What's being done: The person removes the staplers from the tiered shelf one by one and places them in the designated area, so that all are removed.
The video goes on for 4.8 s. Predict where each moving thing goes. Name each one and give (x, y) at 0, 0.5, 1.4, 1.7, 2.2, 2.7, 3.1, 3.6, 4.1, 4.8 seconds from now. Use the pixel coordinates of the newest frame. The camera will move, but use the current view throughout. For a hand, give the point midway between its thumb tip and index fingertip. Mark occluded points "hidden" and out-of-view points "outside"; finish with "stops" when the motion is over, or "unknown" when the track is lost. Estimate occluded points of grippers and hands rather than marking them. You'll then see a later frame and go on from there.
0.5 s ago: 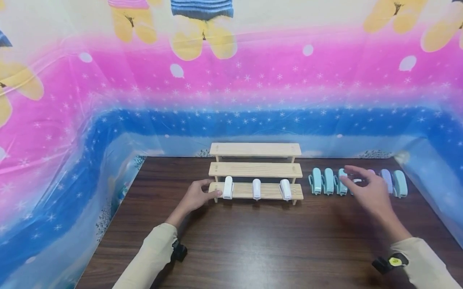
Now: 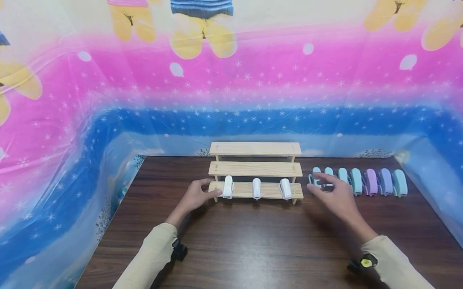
white mini stapler: (286, 189) (286, 189) (285, 187) (285, 187) (287, 188) (303, 187) (317, 190) (330, 196) (333, 203) (333, 207)
right hand: (302, 177) (288, 182) (278, 183) (278, 183) (280, 183) (295, 183) (309, 184) (322, 191) (324, 197) (324, 201)

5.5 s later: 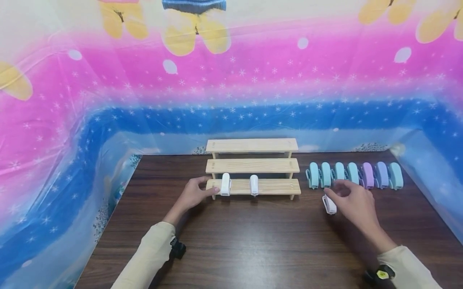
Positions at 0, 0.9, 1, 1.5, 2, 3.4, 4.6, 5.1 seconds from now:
white mini stapler: (254, 185) (254, 185) (254, 185) (254, 185) (254, 184) (255, 186) (293, 178) (322, 181)
right hand: (320, 184) (284, 175) (279, 176) (259, 176) (250, 178) (249, 179) (285, 172) (313, 174)

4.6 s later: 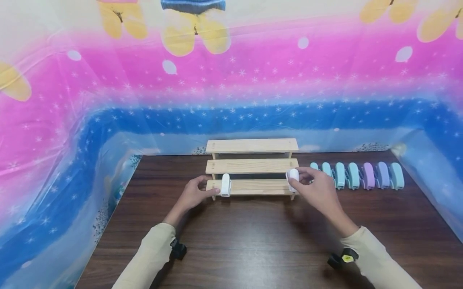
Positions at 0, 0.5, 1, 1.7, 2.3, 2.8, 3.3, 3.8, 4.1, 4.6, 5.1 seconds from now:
white mini stapler: (293, 179) (323, 182) (346, 186) (349, 198) (346, 203) stops
right hand: (285, 173) (313, 175) (336, 179) (339, 190) (336, 195) (335, 196) (338, 181) (312, 173) (290, 173) (256, 176) (234, 178)

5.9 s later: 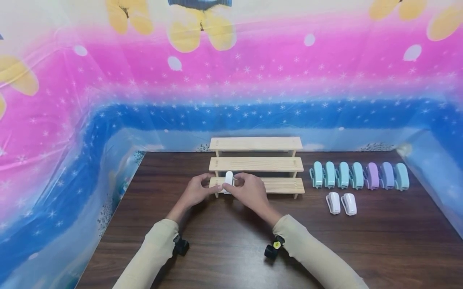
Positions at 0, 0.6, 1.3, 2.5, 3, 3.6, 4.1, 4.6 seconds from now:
white mini stapler: (229, 182) (228, 182) (229, 183) (258, 183) (282, 177) (313, 177) (341, 178) (360, 184)
right hand: (224, 179) (223, 181) (225, 181) (254, 180) (276, 174) (307, 173) (334, 174) (353, 180)

